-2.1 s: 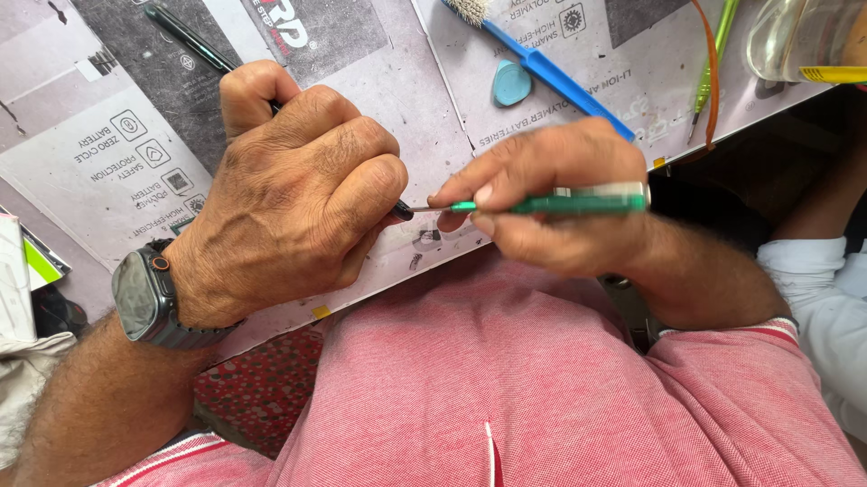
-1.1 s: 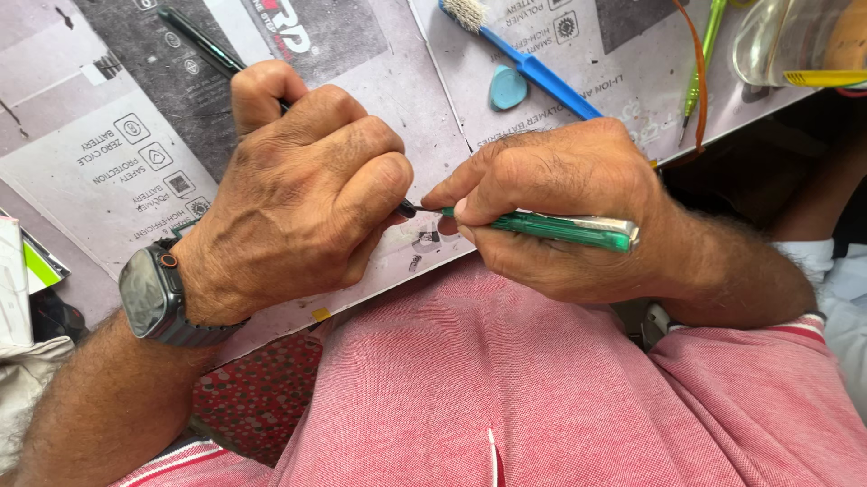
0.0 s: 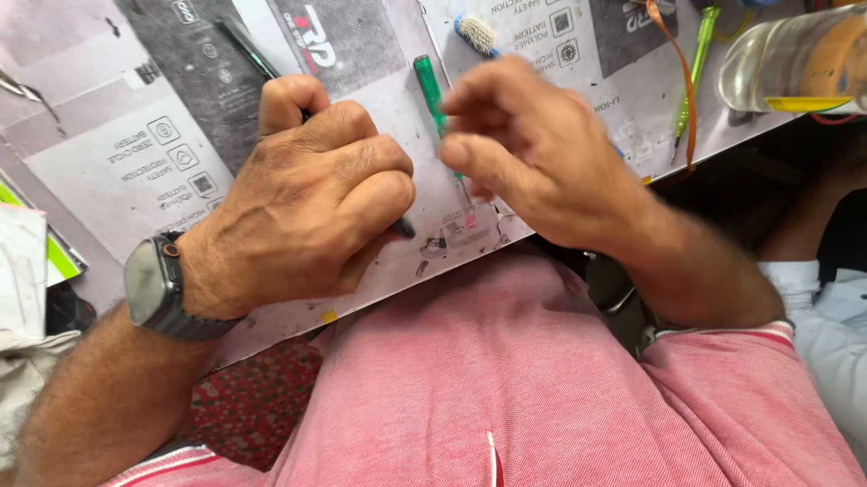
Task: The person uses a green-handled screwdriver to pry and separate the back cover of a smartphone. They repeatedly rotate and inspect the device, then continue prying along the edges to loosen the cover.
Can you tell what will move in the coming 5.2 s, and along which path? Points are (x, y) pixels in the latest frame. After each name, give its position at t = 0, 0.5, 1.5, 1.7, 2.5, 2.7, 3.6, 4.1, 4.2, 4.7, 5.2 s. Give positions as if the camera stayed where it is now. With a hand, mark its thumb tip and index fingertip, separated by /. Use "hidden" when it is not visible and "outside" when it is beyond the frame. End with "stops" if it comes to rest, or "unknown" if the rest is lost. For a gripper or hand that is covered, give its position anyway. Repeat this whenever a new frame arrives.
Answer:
teal and black smartphone: (308, 118) (353, 292) (389, 182) (393, 181) (407, 168) (417, 199) (391, 219) (389, 210) (389, 209) (389, 201) (386, 193)
left hand: (407, 220)/(400, 204) (361, 349)/(281, 256) (383, 259)/(278, 162) (385, 254)/(288, 159) (384, 235)/(291, 161) (422, 286)/(302, 196) (477, 336)/(302, 243) (476, 324)/(296, 240) (479, 316)/(300, 236) (481, 301)/(311, 219) (473, 299)/(309, 217)
right hand: (447, 153)/(448, 110) (383, 169)/(262, 13) (361, 195)/(333, 121) (351, 196)/(333, 127) (391, 236)/(320, 143) (412, 231)/(315, 100) (365, 214)/(312, 70) (364, 214)/(307, 89) (367, 219)/(310, 94) (377, 219)/(312, 91) (375, 211)/(314, 90)

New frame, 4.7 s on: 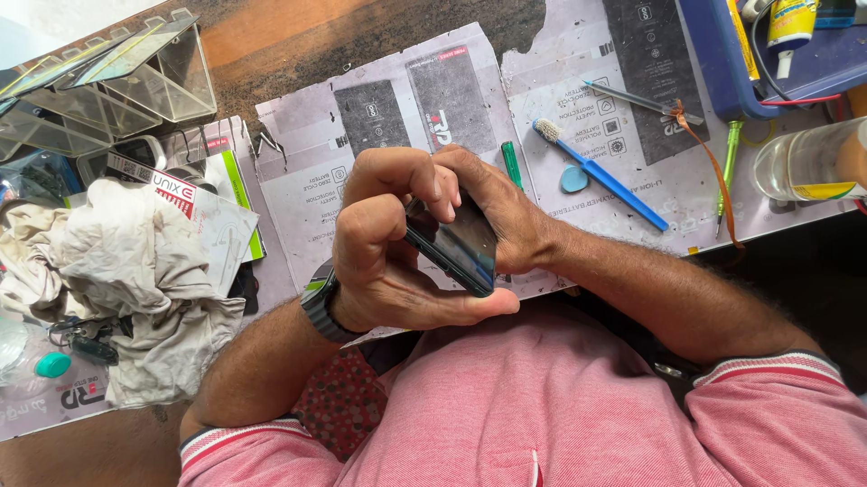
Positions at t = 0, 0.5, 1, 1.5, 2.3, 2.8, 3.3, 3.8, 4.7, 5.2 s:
teal and black smartphone: (457, 241) (455, 237) (459, 238) (458, 236) (454, 222) (456, 220) (457, 215) (458, 206) stops
left hand: (511, 314)/(414, 219) (505, 310)/(413, 220) (511, 306)/(425, 218) (509, 310)/(428, 225) (515, 283)/(437, 218) (516, 272)/(437, 222) (515, 265)/(436, 213) (510, 240)/(436, 211) (494, 227)/(434, 219) (492, 229)/(433, 223)
right hand: (446, 264)/(419, 176) (445, 260)/(420, 175) (444, 255)/(422, 175) (445, 258)/(419, 180) (442, 255)/(427, 180) (449, 265)/(426, 173) (440, 251)/(430, 179) (439, 237)/(432, 175) (440, 240)/(432, 179) (440, 244)/(434, 180)

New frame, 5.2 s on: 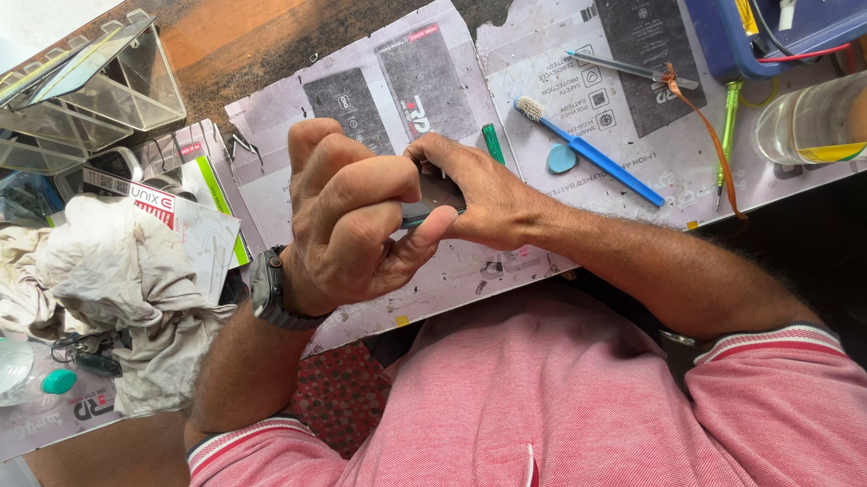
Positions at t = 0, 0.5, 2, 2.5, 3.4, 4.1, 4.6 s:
teal and black smartphone: (433, 193) (435, 193) (399, 202) (412, 213) (418, 226) stops
left hand: (464, 219)/(398, 218) (449, 208)/(410, 227) (374, 234)/(299, 138) (389, 196)/(347, 145) (393, 209)/(349, 186) (395, 210)/(348, 201) (399, 207)/(351, 189)
right hand: (420, 233)/(410, 164) (422, 236)/(411, 169) (396, 235)/(368, 104) (416, 232)/(378, 123) (416, 239)/(365, 170) (418, 250)/(371, 173) (415, 244)/(372, 160)

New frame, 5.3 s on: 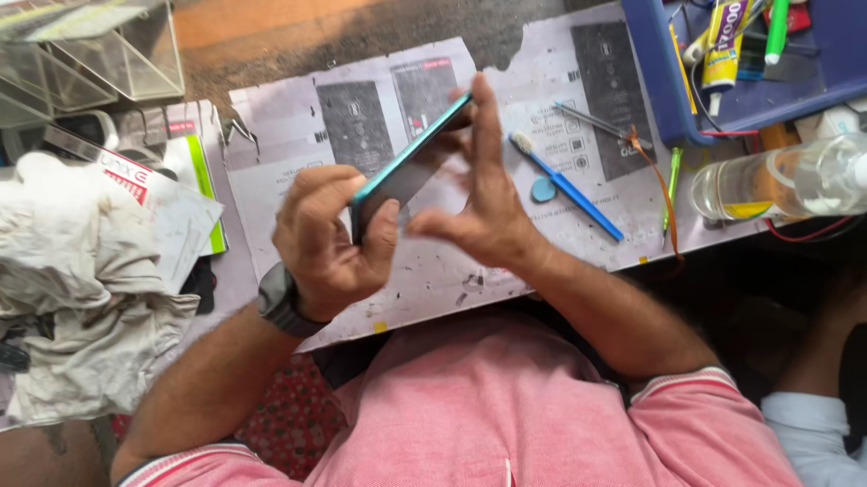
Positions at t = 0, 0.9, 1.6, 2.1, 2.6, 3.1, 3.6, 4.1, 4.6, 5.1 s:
teal and black smartphone: (413, 162) (430, 215) (432, 234) (430, 232) (431, 230) (437, 228) (431, 229) (445, 251) (437, 224) (429, 215)
left hand: (388, 197)/(355, 183) (463, 278)/(461, 279) (451, 298)/(460, 285) (451, 295)/(454, 291) (469, 297)/(458, 296) (489, 300)/(460, 295) (476, 300)/(468, 302) (435, 233)/(414, 190) (413, 213)/(371, 199) (408, 199)/(377, 191)
right hand: (401, 234)/(482, 73) (395, 167)/(371, 167) (358, 187)/(368, 195) (360, 192)/(363, 196) (365, 185)/(374, 193) (369, 182)/(372, 189) (374, 191)/(381, 192) (408, 207)/(377, 148) (421, 257)/(384, 155) (409, 250)/(386, 141)

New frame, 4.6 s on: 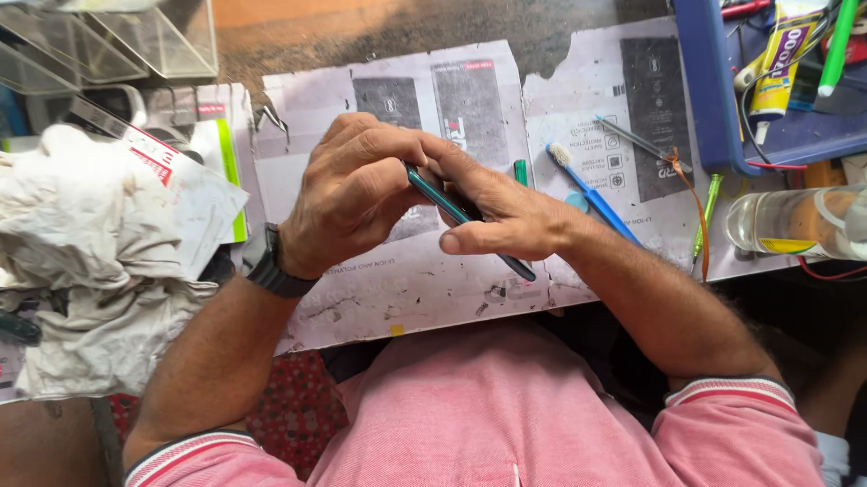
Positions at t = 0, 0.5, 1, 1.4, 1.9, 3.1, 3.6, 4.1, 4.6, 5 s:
teal and black smartphone: (463, 215) (455, 205) (460, 201) (463, 199) (457, 180) (465, 206) (467, 221) (467, 214) (438, 121) (461, 134)
left hand: (440, 201)/(399, 183) (434, 186)/(405, 176) (440, 191)/(410, 176) (443, 189)/(423, 168) (403, 175)/(395, 170) (439, 213)/(424, 188) (447, 206)/(424, 185) (448, 202)/(422, 189) (406, 155)/(377, 122) (460, 196)/(443, 178)
right hand: (444, 248)/(409, 136) (431, 239)/(414, 121) (437, 239)/(420, 120) (440, 238)/(421, 122) (440, 236)/(445, 105) (456, 258)/(416, 137) (455, 262)/(406, 158) (452, 256)/(410, 143) (433, 177)/(539, 34) (479, 128)/(467, 53)

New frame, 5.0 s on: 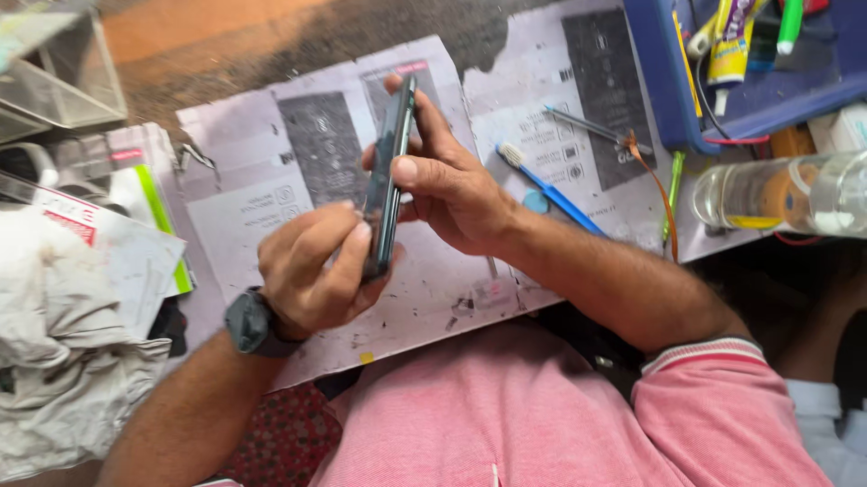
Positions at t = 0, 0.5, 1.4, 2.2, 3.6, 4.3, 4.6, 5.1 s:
teal and black smartphone: (389, 176) (403, 230) (405, 241) (405, 246) (431, 262) (419, 266) (417, 263) (408, 240)
left hand: (396, 240)/(368, 230) (393, 233)/(364, 206) (382, 216)/(333, 205) (381, 233)/(350, 234) (387, 250)/(366, 222) (385, 246)/(357, 221) (394, 257)/(390, 233) (448, 312)/(457, 302)
right hand: (404, 171)/(394, 86) (408, 256)/(353, 149) (406, 253)/(345, 176) (410, 263)/(345, 187) (410, 240)/(349, 214) (407, 228)/(356, 200) (400, 226)/(346, 189) (386, 231)/(355, 184)

